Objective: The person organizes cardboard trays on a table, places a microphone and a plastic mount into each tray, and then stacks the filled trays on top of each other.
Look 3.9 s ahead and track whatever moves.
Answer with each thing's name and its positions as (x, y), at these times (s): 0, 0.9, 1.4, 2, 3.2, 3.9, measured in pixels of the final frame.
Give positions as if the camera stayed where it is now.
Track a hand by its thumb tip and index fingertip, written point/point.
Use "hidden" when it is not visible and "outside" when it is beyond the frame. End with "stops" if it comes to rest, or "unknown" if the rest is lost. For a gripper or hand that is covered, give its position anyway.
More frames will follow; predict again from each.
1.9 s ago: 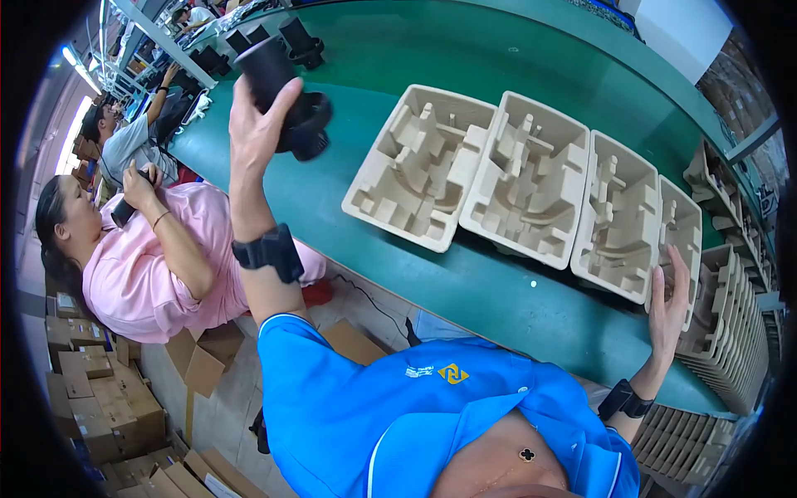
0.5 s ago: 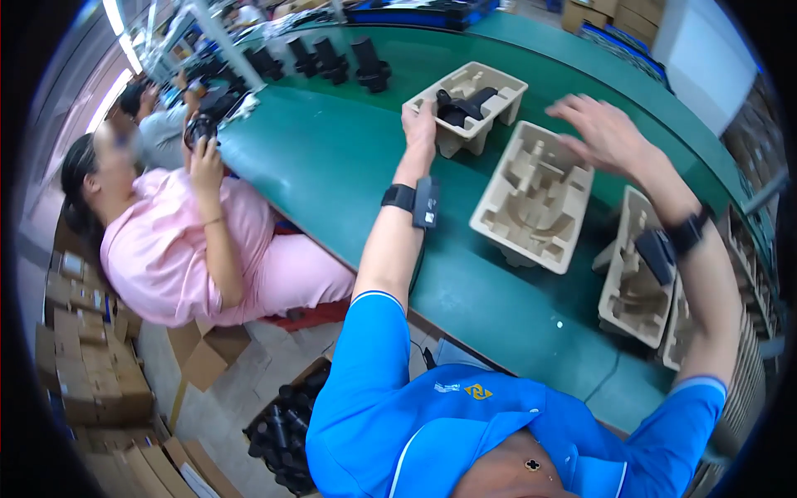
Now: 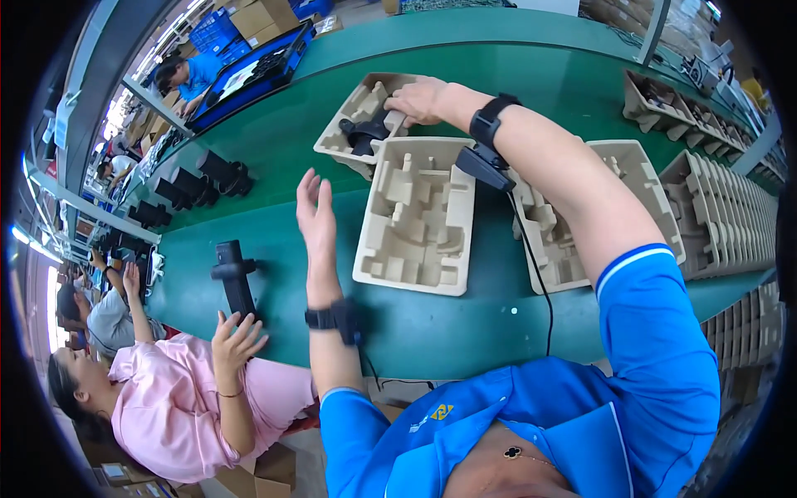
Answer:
beige molded cardboard tray: (369, 121) (588, 85) (593, 86) (636, 111) stops
beige molded cardboard tray: (417, 214) (417, 214) (417, 214) (417, 214) (531, 84) (630, 96)
beige molded cardboard tray: (554, 237) (554, 237) (554, 237) (554, 237) (554, 237) (515, 215)
beige molded cardboard tray: (638, 197) (638, 197) (638, 197) (638, 197) (638, 197) (606, 213)
black microphone with ring mount: (367, 129) (559, 79) (578, 66) (604, 77) stops
black microphone with ring mount: (234, 278) (276, 264) (246, 229) (407, 235) (520, 79) (570, 79)
left hand: (324, 180)/(311, 169) (279, 294)/(251, 279) (225, 215)/(190, 193) (423, 145)/(385, 112) (306, 260)/(295, 247) (473, 214)/(469, 170)
right hand: (408, 123)/(395, 111) (607, 96)/(608, 89) (595, 79)/(591, 55) (479, 212)/(454, 191) (544, 106)/(539, 79) (620, 232)/(628, 178)

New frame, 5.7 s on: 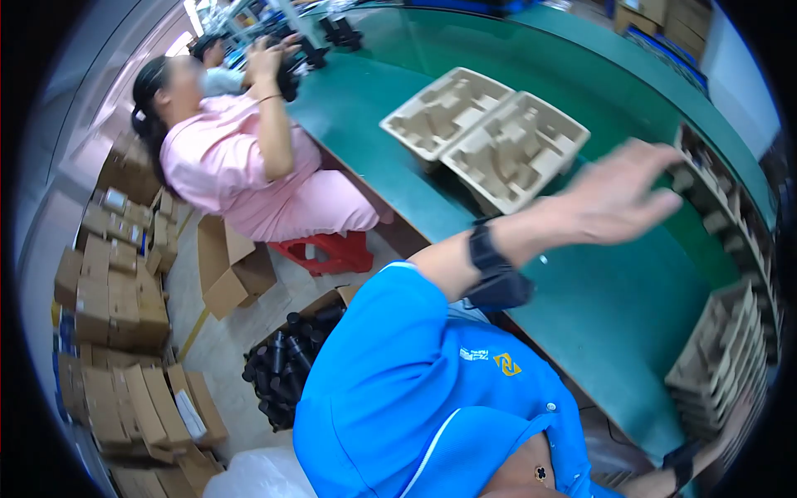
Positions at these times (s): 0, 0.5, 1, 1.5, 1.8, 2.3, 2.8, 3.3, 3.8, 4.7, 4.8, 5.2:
beige molded cardboard tray: (710, 342) (648, 255) (582, 199) (598, 160) (542, 99) (498, 144) stops
beige molded cardboard tray: hidden (672, 289) (614, 233) (637, 215) (676, 241) (641, 269) (621, 184) (601, 212) (572, 194) (573, 180) stops
beige molded cardboard tray: hidden (693, 332) (652, 261) (654, 245) (681, 296) (672, 321) (661, 316) (654, 262) (670, 277) stops
left hand: (668, 212)/(668, 157) (666, 252)/(695, 225) (564, 173)/(580, 95) (537, 129)/(561, 84) (514, 107)/(534, 65) (554, 177)/(573, 115) (592, 161)/(596, 82) (563, 286)/(624, 246) (525, 243)/(585, 210) (353, 106)/(343, 89) (346, 103)/(335, 88) (363, 113)/(349, 99)
right hand: (738, 393)/(743, 387) (735, 352)/(737, 359) (655, 284)/(672, 266) (689, 303)/(705, 310) (709, 324)/(719, 337) (700, 331)/(686, 312) (676, 392)/(702, 383) (694, 364)/(707, 358) (662, 324)/(693, 318) (677, 373)/(688, 355) (669, 377)/(680, 358) (664, 380)/(683, 344)

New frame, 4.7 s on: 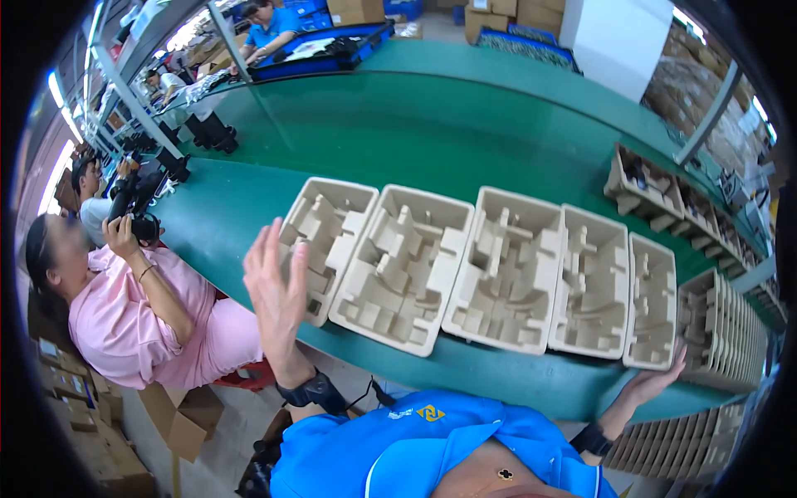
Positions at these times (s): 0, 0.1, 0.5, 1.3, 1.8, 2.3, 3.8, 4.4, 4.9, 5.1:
black microphone with ring mount: (641, 177) (641, 177) (641, 177) (641, 177) (651, 180) (655, 187) hidden hidden hidden hidden
black microphone with ring mount: hidden hidden hidden hidden hidden hidden hidden (231, 223) (211, 225) (187, 229)
black microphone with ring mount: hidden hidden hidden hidden hidden hidden hidden hidden (260, 453) (208, 382)
left hand: (297, 248)/(274, 223) (283, 242)/(258, 220) (302, 245)/(275, 225) (307, 232)/(283, 220) (291, 226)/(271, 212) (304, 236)/(282, 224) (345, 450)/(335, 460) (338, 447)/(327, 454) (281, 452)/(274, 464) (226, 403)/(213, 409)
right hand: (683, 364)/(683, 344) (676, 367)/(675, 347) (670, 368)/(678, 341) (667, 377)/(677, 363) (663, 225)/(671, 208) (668, 213)/(675, 205) (612, 303)/(612, 281) (244, 220)/(228, 183) (199, 221)/(195, 186) (173, 203)/(200, 155)

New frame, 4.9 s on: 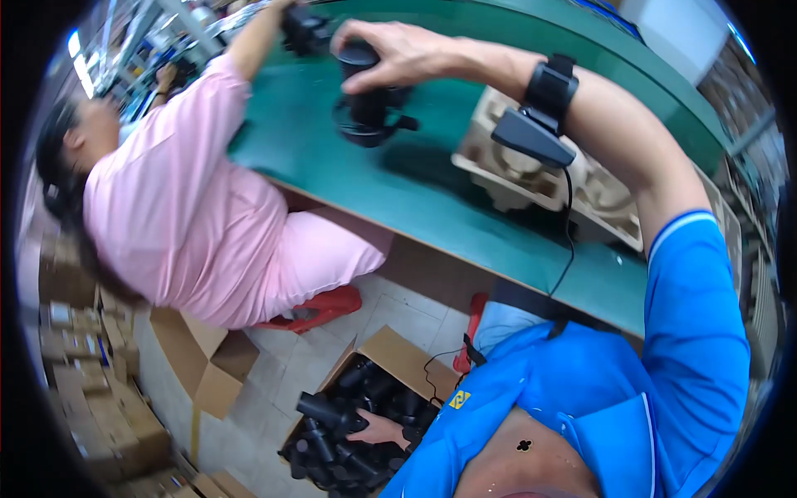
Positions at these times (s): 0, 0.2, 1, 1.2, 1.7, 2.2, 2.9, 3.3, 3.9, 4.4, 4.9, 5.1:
beige molded cardboard tray: (604, 199) (604, 199) (604, 199) (604, 199) (604, 199) (604, 199) (604, 199) (588, 154) (591, 149) (593, 145) (627, 114) (643, 102)
beige molded cardboard tray: (670, 206) (670, 206) (670, 206) (670, 206) (670, 206) (670, 206) (670, 206) (670, 206) (670, 206) (649, 194) (678, 142) (689, 140)
black microphone with ring mount: (367, 97) (445, 53) (601, 168) (611, 169) (605, 182) (605, 182) (605, 182) (585, 167) (590, 149) (594, 145) (622, 113) (639, 98)
black microphone with ring mount: (334, 413) (297, 330) (489, 97) (510, 95) (518, 126) (511, 107) stops
black microphone with ring mount: (393, 62) (393, 62) (393, 62) (393, 62) (393, 62) (380, 68) (677, 176) (663, 199) (652, 211) (632, 203) (670, 141) (683, 141)
left hand: (357, 409)/(344, 424) (318, 356)/(295, 366) (437, 117)/(446, 106) (486, 119)/(464, 106) (531, 168)/(513, 135) (380, 37)/(326, 21) (625, 179)/(628, 119) (555, 157)/(558, 120) (611, 192)/(622, 161) (608, 182)/(618, 154) (626, 136)/(641, 123) (637, 117)/(648, 108)
right hand: (348, 90)/(339, 49) (452, 6)/outside (589, 112)/(611, 127) (605, 111)/(628, 123) (593, 112)/(582, 81) (618, 141)/(597, 101) (705, 142)/(686, 131) (691, 168)/(689, 148) (660, 200)/(655, 152) (661, 151)/(665, 151) (709, 160)/(709, 158) (713, 158)/(718, 151)

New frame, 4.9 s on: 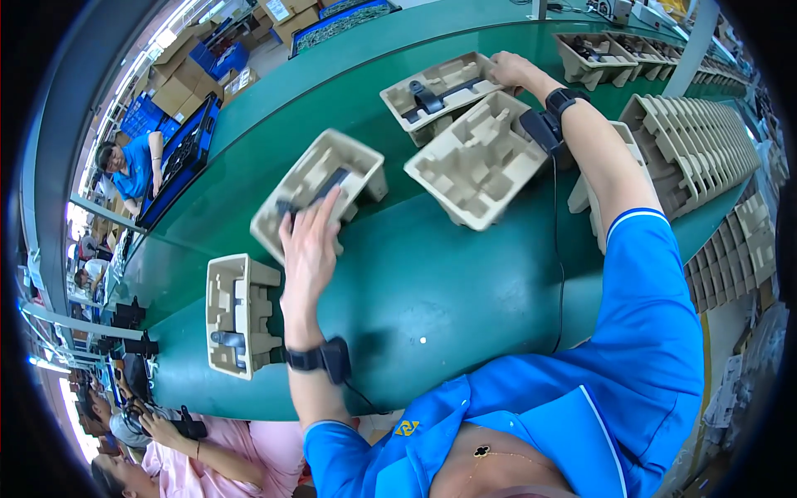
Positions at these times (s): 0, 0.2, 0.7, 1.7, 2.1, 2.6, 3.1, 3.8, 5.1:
beige molded cardboard tray: (238, 315) (238, 315) (238, 315) (253, 236) (350, 114) (347, 128) stops
beige molded cardboard tray: (318, 197) (346, 134) (408, 96) (466, 74) (466, 74) (466, 74) (466, 74) (479, 58) (491, 64)
beige molded cardboard tray: (442, 93) (443, 86) (558, 63) (558, 63) (558, 63) (558, 63) (558, 63) hidden hidden
beige molded cardboard tray: (479, 159) (479, 159) (478, 199) (477, 135) (479, 232) (478, 232) (314, 296) (291, 319) (291, 319)
beige molded cardboard tray: (610, 187) (610, 187) (610, 187) (610, 187) (610, 187) (602, 189) (411, 275) (392, 270) (392, 270)
black microphone with ring mount: (314, 202) (338, 136) (401, 94) (455, 71) stops
black microphone with ring mount: (235, 327) (235, 327) (235, 327) (248, 243) (338, 111) (336, 129) stops
black microphone with ring mount: (438, 98) (440, 93) (548, 58) (548, 58) (548, 58) (548, 58) (548, 58) hidden hidden
black microphone with ring mount: hidden hidden hidden (208, 380) (208, 380) (208, 380) (208, 380) (207, 373) (314, 320)
left hand: (331, 223)/(333, 191) (346, 165)/(350, 138) (407, 114)/(416, 92) (268, 251)/(255, 232) (346, 134)/(351, 111) (403, 162)/(389, 124) (315, 325)/(293, 291) (196, 359)/(178, 377) (314, 311)/(284, 276)
right hand: (488, 71)/(490, 66) (480, 74)/(484, 54) (503, 248)/(477, 209) (521, 174)/(498, 168) (534, 266)/(502, 267) (626, 196)/(628, 152) (461, 266)/(440, 205) (445, 99)/(443, 86) (470, 90)/(464, 78)

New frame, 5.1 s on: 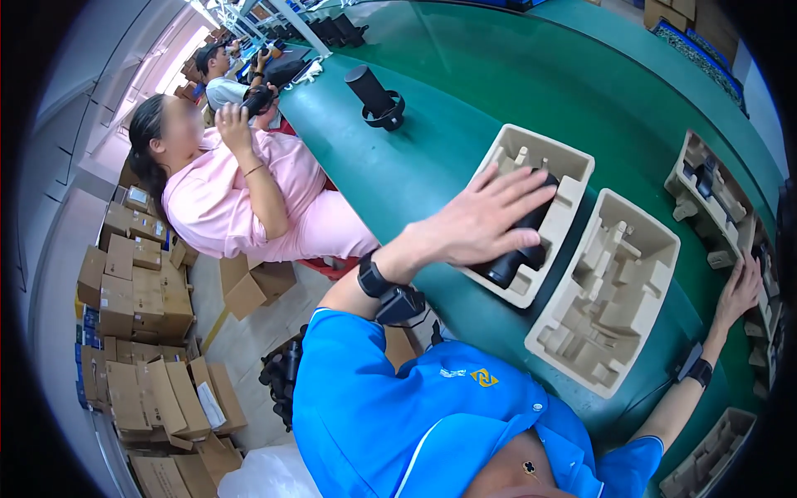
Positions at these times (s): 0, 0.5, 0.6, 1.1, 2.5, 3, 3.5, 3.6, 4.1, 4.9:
beige molded cardboard tray: (710, 193) (710, 193) (710, 193) (710, 193) (710, 193) (710, 193) (710, 193) (710, 193) (710, 193) (753, 297)
beige molded cardboard tray: (760, 268) (768, 282) (767, 289) (774, 300) stops
beige molded cardboard tray: (523, 212) (523, 212) (523, 212) (523, 212) (500, 191) (500, 154) (534, 147) (543, 144) (563, 127) (576, 101)
beige molded cardboard tray: (604, 291) (604, 291) (604, 291) (604, 291) (601, 314) (677, 255) (643, 204) (643, 204) (646, 201) (653, 158)
black microphone with ring mount: (706, 183) (706, 183) (706, 183) (706, 183) (706, 183) (706, 183) (706, 183) (706, 183) (706, 183) (749, 288)
black microphone with ring mount: (521, 237) (513, 228) (513, 228) (513, 228) (479, 206) (480, 159) (513, 150) (523, 148) (543, 133) (561, 96)
black microphone with ring mount: (376, 100) (379, 102) (383, 99) (643, 257) (597, 330) (670, 261) (637, 204) (638, 204) (637, 200) (653, 161)
left hand: (530, 232)/(544, 180) (384, 80)/(374, 59) (382, 77)/(379, 59) (632, 221)/(672, 145) (548, 236)/(553, 185) (501, 196)/(531, 174) (568, 225)/(563, 177) (575, 224)/(567, 180) (586, 209)/(591, 189) (603, 146)/(606, 139)
right hand: (741, 263)/(747, 251) (743, 267)/(750, 254) (745, 268)/(753, 255) (711, 305)/(728, 235) (661, 280)/(672, 250) (734, 279)/(740, 268) (708, 240)/(716, 213) (705, 240)/(715, 210) (723, 227)/(737, 200) (711, 269)/(732, 255)

